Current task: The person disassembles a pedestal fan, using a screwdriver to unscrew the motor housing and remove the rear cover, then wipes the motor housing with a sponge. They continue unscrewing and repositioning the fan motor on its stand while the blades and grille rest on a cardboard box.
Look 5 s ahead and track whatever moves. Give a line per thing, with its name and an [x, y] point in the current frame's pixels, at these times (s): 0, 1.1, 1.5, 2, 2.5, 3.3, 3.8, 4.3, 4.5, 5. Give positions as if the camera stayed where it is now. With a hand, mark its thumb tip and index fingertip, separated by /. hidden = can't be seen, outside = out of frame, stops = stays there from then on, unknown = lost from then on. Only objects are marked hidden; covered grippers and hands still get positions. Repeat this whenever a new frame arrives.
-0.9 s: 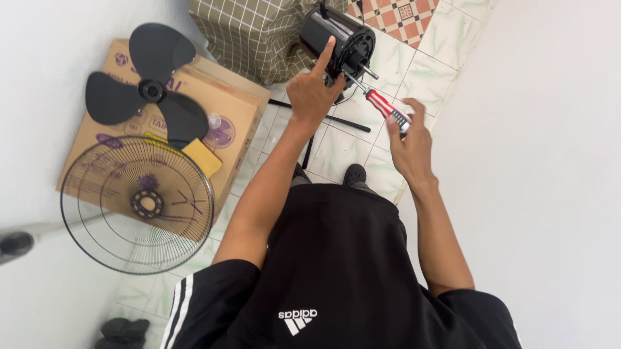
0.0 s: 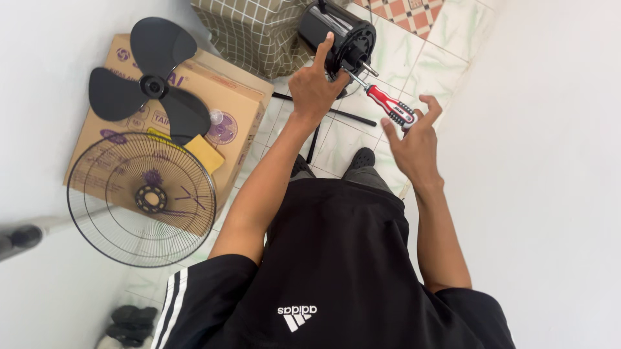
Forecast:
screwdriver with stars-and-stripes handle: [384, 102] [385, 83] [382, 84] [382, 88] [388, 96] [385, 102] [384, 104] [381, 99] [378, 101] [385, 96]
left hand: [340, 70]/[328, 33] [332, 64]/[313, 28] [330, 63]/[313, 29] [336, 64]/[317, 28] [344, 76]/[325, 37] [345, 76]/[333, 38] [341, 79]/[330, 39] [339, 72]/[329, 38] stops
right hand: [386, 121]/[418, 103] [390, 97]/[409, 74] [388, 105]/[402, 78] [383, 103]/[398, 92] [393, 120]/[398, 103] [387, 118]/[404, 110] [382, 125]/[415, 106] [386, 119]/[404, 112] [382, 122]/[400, 106] [391, 123]/[407, 99]

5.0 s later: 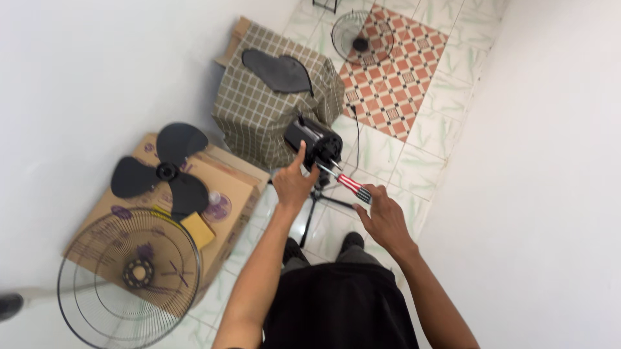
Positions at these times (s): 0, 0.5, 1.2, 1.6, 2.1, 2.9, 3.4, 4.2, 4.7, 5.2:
screwdriver with stars-and-stripes handle: [349, 184] [351, 181] [351, 185] [346, 191] [346, 190] [347, 196] [346, 196] [352, 182] [359, 180] [363, 174]
left hand: [316, 166]/[303, 140] [315, 167]/[301, 140] [317, 169]/[301, 140] [318, 170]/[304, 139] [319, 165]/[308, 138] [316, 173]/[307, 146] [314, 171]/[304, 144] [323, 166]/[284, 121] [325, 166]/[284, 125] [324, 166]/[282, 127]
right hand: [356, 206]/[367, 186] [360, 197]/[374, 184] [358, 203]/[373, 182] [348, 212]/[366, 193] [354, 206]/[366, 205] [353, 209]/[368, 206] [350, 214]/[366, 209] [358, 201]/[376, 183] [367, 195]/[380, 181] [374, 185]/[381, 175]

